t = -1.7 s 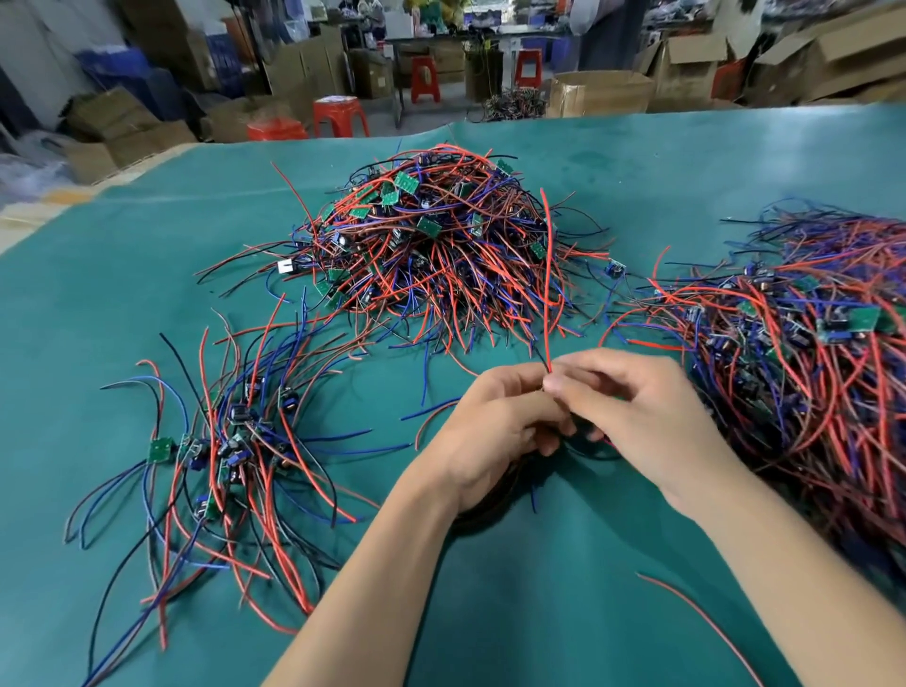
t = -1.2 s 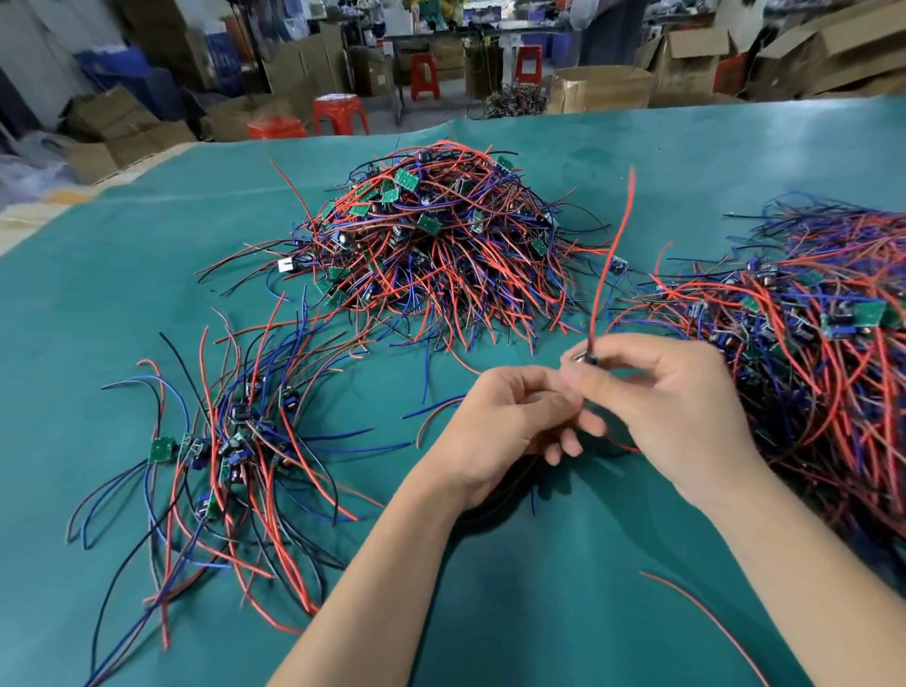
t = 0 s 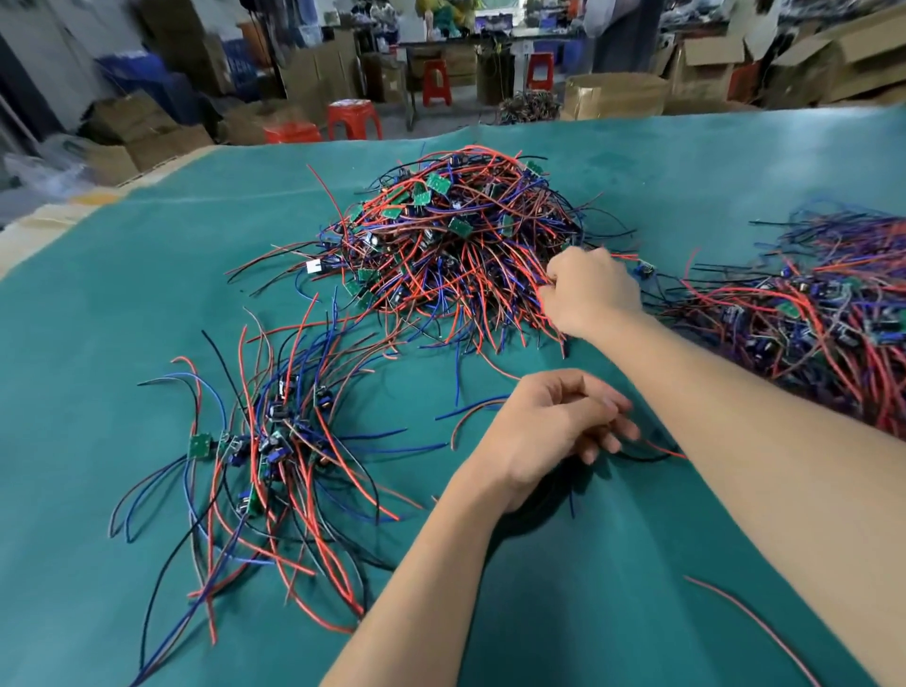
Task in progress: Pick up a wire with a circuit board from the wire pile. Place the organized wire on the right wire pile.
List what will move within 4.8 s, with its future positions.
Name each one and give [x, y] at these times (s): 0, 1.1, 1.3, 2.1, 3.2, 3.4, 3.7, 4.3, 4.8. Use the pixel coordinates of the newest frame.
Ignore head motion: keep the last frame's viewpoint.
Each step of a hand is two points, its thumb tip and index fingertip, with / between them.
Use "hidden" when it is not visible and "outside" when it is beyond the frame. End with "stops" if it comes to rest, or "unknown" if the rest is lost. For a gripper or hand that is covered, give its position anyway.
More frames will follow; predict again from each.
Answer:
small circuit board with wires: hidden [566, 281] [567, 337] [599, 373] [584, 379] [580, 381] [594, 386] [609, 410] [575, 353]
left hand: [609, 412]/[627, 409] [547, 333]/[582, 364] [576, 356]/[588, 365] [619, 406]/[613, 398] [585, 381]/[632, 377] [575, 384]/[627, 388] [596, 378]/[632, 401] [636, 382]/[647, 436] [592, 372]/[620, 376]
right hand: [543, 287]/[558, 286] [664, 348]/[660, 383] [613, 479]/[624, 522] [608, 384]/[602, 363] [621, 359]/[644, 398] [620, 368]/[626, 376] [619, 363]/[606, 379] [709, 318]/[703, 342] [693, 337]/[681, 359]

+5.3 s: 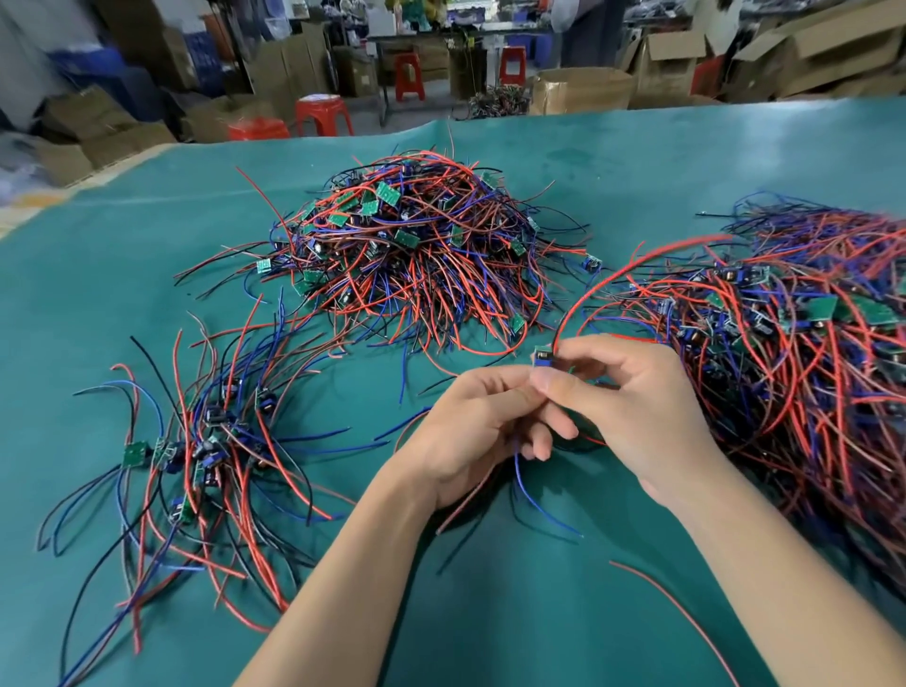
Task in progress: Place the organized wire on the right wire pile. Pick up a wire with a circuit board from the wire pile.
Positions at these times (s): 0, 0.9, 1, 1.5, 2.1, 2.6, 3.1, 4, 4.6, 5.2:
small circuit board with wires: [544, 360] [368, 225] [232, 287] [174, 460] stops
small circuit board with wires: hidden hidden hidden hidden [567, 307] [548, 365] [542, 370] [572, 402] [545, 362] [616, 305]
left hand: [549, 386]/[573, 411] [557, 412]/[577, 409] [513, 399]/[541, 410] [554, 401]/[579, 396] [557, 403]/[581, 401] [552, 366]/[583, 397] [558, 390]/[540, 400] [576, 397]/[574, 434] [543, 387]/[560, 399] [562, 402]/[582, 421]
right hand: [535, 376]/[539, 366] [329, 209]/[357, 249] [181, 247]/[273, 304] [465, 282]/[486, 266] [549, 326]/[551, 293] [547, 343]/[546, 313] [540, 350]/[536, 350] [674, 289]/[659, 284] [531, 373]/[530, 361] [607, 308]/[599, 304]

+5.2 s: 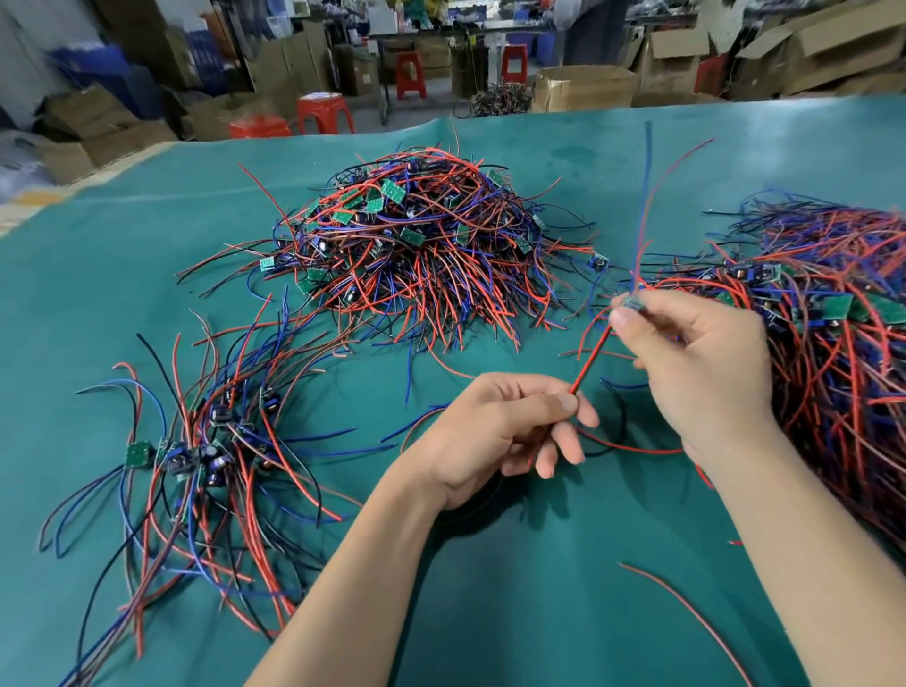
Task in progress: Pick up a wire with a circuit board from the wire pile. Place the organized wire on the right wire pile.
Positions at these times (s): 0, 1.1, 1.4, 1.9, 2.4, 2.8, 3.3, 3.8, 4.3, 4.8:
small circuit board with wires: hidden hidden hidden [502, 340] [552, 360] [567, 363] [573, 374] [590, 394] [551, 362] [624, 317]
left hand: [573, 402]/[593, 421] [564, 407]/[583, 411] [562, 402]/[586, 403] [499, 327]/[540, 348] [555, 380]/[560, 405] [540, 378]/[569, 368] [564, 392]/[577, 412] [574, 402]/[590, 424] [546, 376]/[568, 382] [570, 396]/[588, 430]
right hand: [619, 306]/[610, 302] [469, 299]/[483, 285] [496, 299]/[500, 306] [583, 399]/[589, 391] [569, 333]/[580, 362] [578, 351]/[571, 357] [574, 346]/[566, 359] [721, 276]/[711, 283] [554, 350]/[562, 366] [604, 324]/[607, 323]

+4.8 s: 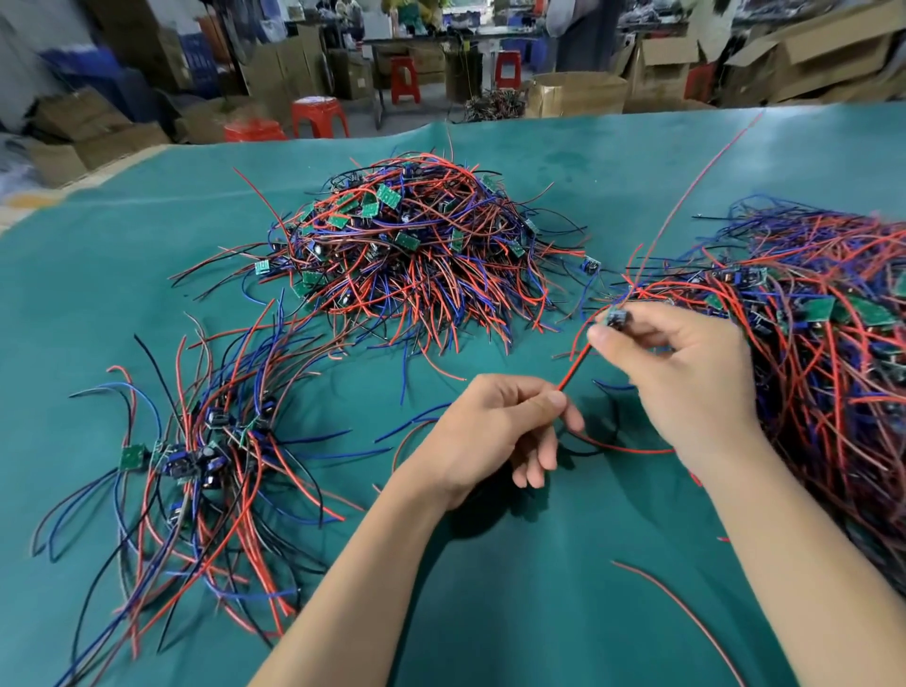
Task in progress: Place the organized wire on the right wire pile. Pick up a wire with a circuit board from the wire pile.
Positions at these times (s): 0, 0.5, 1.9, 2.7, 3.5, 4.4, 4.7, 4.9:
small circuit board with wires: [614, 319] [797, 246] hidden hidden hidden hidden hidden hidden
small bundle of wired circuit boards: [212, 455] [212, 455] [212, 455] [212, 455] [212, 455] [136, 503] [98, 520] [98, 520]
left hand: [562, 397]/[580, 430] [555, 397]/[576, 421] [548, 401]/[565, 405] [496, 354]/[517, 366] [503, 385]/[510, 395] [168, 495]/[177, 439] [405, 436]/[386, 382] [530, 404]/[496, 394]
right hand: [594, 326]/[598, 325] [780, 238]/[766, 251] [464, 292]/[481, 308] [517, 496]/[533, 504] [506, 392]/[470, 335] [540, 326]/[556, 355] [542, 324]/[554, 347] [547, 324]/[550, 336]

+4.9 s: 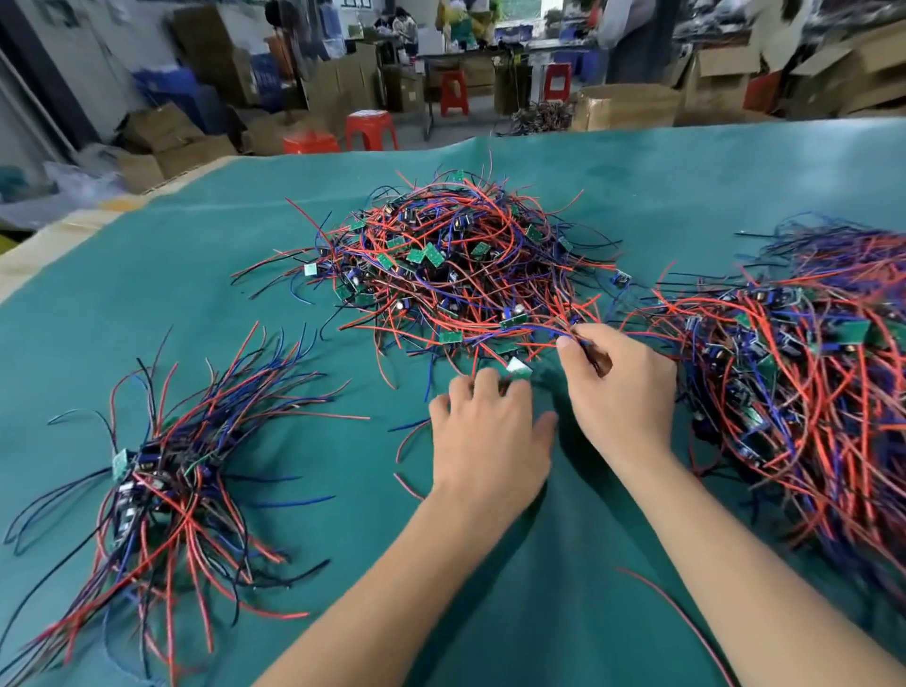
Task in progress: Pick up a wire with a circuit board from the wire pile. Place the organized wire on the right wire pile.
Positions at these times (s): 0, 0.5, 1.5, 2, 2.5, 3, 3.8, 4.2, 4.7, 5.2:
small circuit board with wires: [518, 367] [524, 366] [515, 374] [553, 396] [526, 374] [530, 354] [735, 311] stops
small circuit board with wires: hidden hidden hidden [609, 375] [609, 375] hidden hidden [580, 390] [567, 320] [532, 387]
left hand: [548, 410]/[516, 399] [515, 365]/[514, 403] [550, 397]/[553, 417] [554, 407]/[566, 425] [534, 397]/[542, 399] [539, 398]/[549, 411] [536, 412]/[548, 407] [542, 415]/[559, 418] [537, 383]/[529, 345] [527, 385]/[548, 400]
right hand: [568, 333]/[572, 346] [563, 335]/[580, 360] [540, 373]/[525, 381] [609, 323]/[632, 374] [745, 289]/[707, 308] [532, 365]/[534, 371] [564, 378]/[557, 347] [549, 396]/[549, 395] [572, 339]/[558, 341] [535, 388]/[558, 408]

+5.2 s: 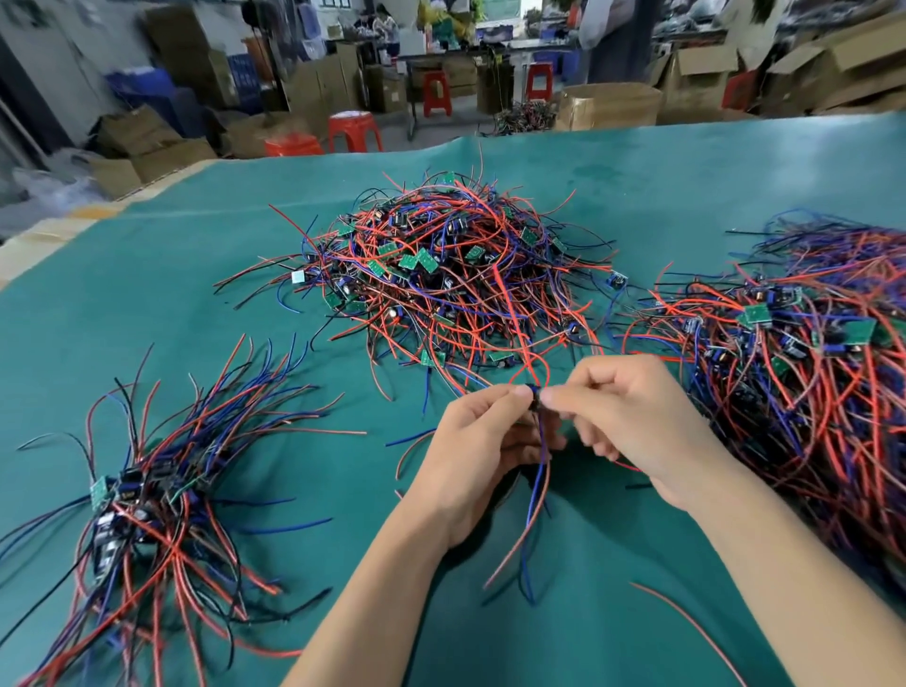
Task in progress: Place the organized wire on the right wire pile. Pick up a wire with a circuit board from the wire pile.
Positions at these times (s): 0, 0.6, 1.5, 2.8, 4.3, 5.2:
small circuit board with wires: [535, 397] [543, 398] [535, 377] [796, 366] hidden hidden
small circuit board with wires: hidden hidden hidden [613, 399] [520, 383] [552, 400]
left hand: [530, 394]/[553, 410] [549, 399]/[563, 424] [541, 400]/[553, 422] [539, 421]/[560, 422] [516, 374]/[524, 383] [558, 410]/[558, 400]
right hand: [538, 398]/[564, 418] [565, 362]/[575, 373] [526, 395]/[536, 395] [602, 397]/[597, 394] [624, 379]/[612, 368] [546, 391]/[541, 393]

